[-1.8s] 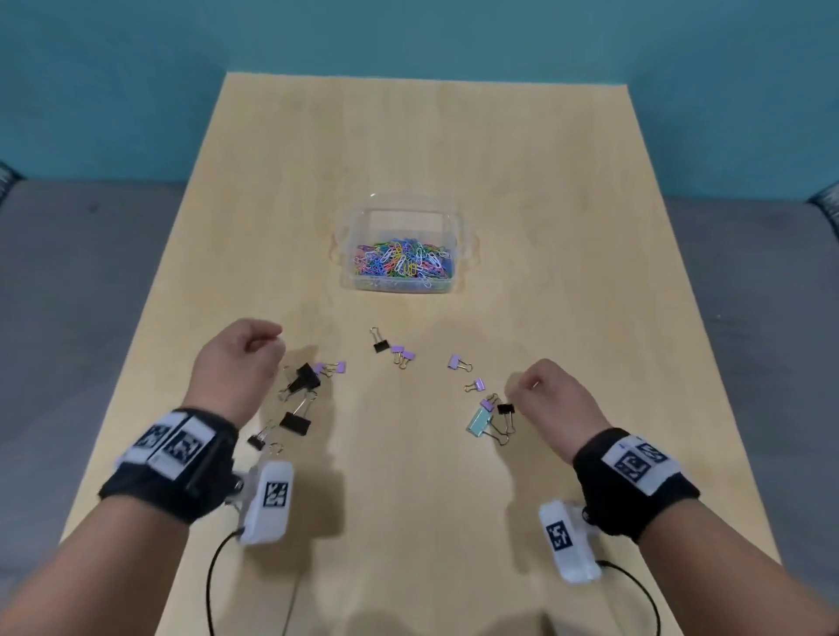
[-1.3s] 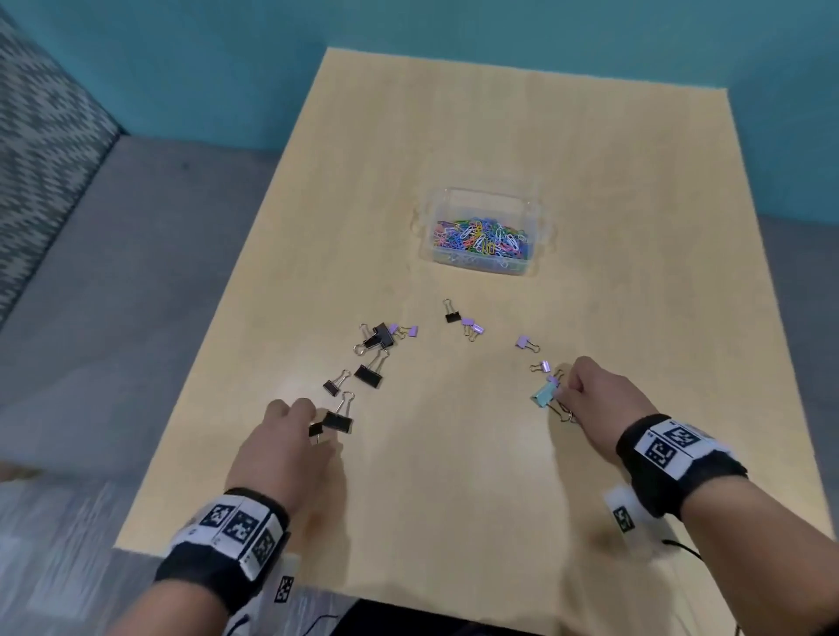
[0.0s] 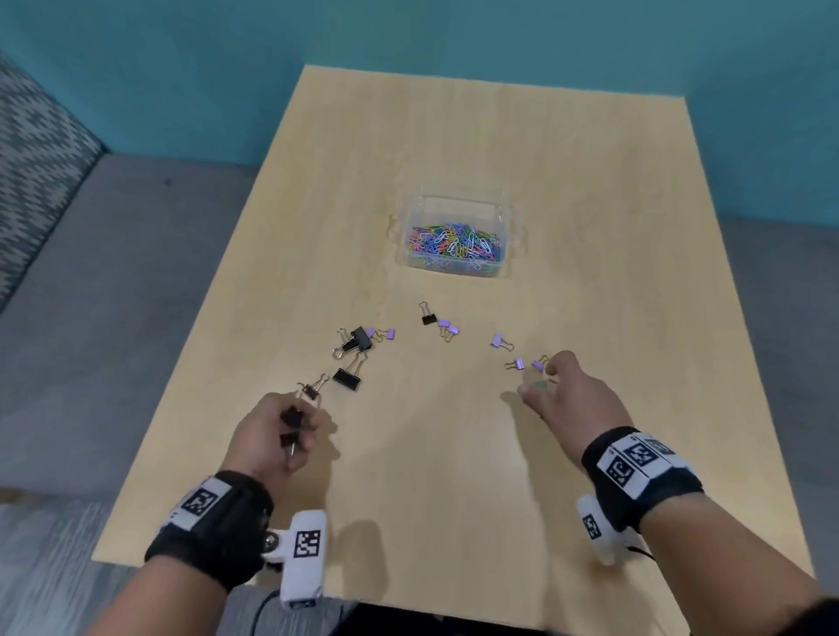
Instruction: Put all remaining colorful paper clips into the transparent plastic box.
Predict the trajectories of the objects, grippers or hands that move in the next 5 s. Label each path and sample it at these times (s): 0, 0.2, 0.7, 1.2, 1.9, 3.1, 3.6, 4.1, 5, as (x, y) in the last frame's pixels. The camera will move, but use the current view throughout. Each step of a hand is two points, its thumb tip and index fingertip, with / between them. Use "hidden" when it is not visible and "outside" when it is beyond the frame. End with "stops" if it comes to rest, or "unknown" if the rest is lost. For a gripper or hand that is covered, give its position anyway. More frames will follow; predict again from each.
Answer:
teal binder clip: (540, 387) (533, 388) (563, 379) hidden hidden hidden (452, 213) stops
small black binder clip: hidden hidden (574, 399) hidden hidden (426, 209) stops
large black binder clip: (292, 417) (266, 423) hidden hidden hidden hidden hidden hidden hidden
purple binder clip: (539, 365) (539, 365) (539, 365) (526, 359) hidden hidden (424, 202) stops
left hand: (304, 404)/(311, 411) (273, 402)/(268, 402) (328, 377)/(304, 382) (301, 382)/(309, 381) (374, 376)/(351, 372) (380, 332)/(382, 330) (339, 378)/(333, 342) (377, 349)/(365, 329) (370, 324)/(341, 334)
right hand: (527, 384)/(550, 378) (509, 386)/(541, 376) (562, 352)/(571, 387) (538, 357)/(545, 360) (557, 362)/(551, 357) (471, 182)/(475, 182) (501, 227)/(500, 219) (515, 365)/(519, 359) (494, 331)/(512, 322)

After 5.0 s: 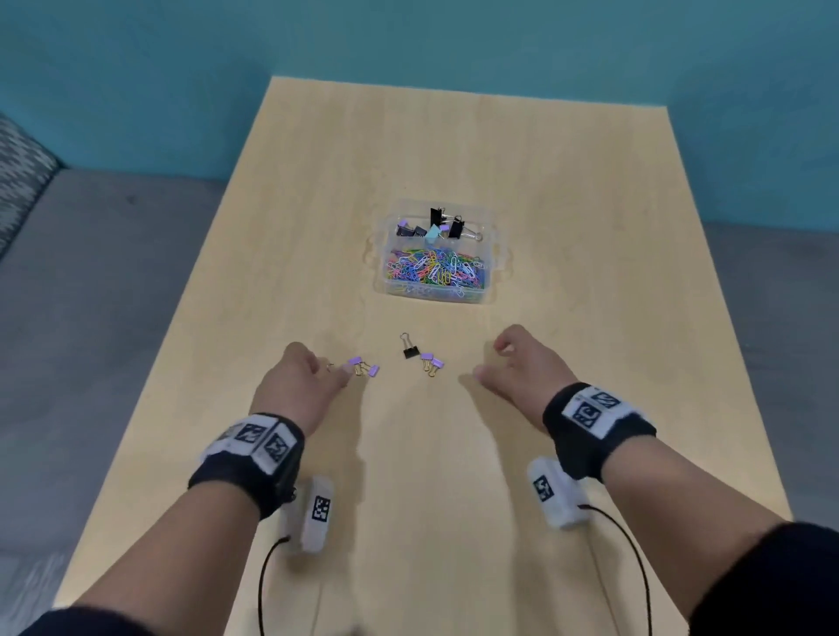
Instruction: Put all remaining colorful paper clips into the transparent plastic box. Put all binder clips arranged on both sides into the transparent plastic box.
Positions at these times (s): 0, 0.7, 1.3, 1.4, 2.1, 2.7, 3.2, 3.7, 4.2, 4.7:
small black binder clip: (410, 351) (410, 351) (410, 351) (410, 351) (410, 351) (410, 351) (410, 351) (411, 346) (395, 280) hidden
large black binder clip: hidden (312, 390) hidden hidden hidden hidden (433, 228) (433, 254) (433, 254) (426, 252)
purple binder clip: (427, 357) (427, 357) (427, 357) (427, 357) (427, 357) (427, 357) (427, 357) (427, 340) hidden hidden
purple binder clip: (437, 365) (437, 365) hidden hidden hidden (479, 357) hidden hidden hidden hidden
left hand: (347, 363)/(315, 376) (322, 378)/(332, 363) (373, 370)/(359, 365) (354, 365)/(351, 362) (378, 362)/(373, 357) (371, 334)/(382, 336) (439, 198)/(440, 192) (414, 351)/(401, 346) (401, 287)/(398, 280) (442, 255)/(431, 251)
right hand: (481, 367)/(499, 356) (503, 361)/(495, 342) (437, 364)/(441, 356) (448, 363)/(445, 357) (427, 341)/(449, 351) (468, 343)/(457, 336) (441, 351)/(432, 337) (439, 341)/(435, 336) (437, 345)/(433, 335) (446, 337)/(437, 332)

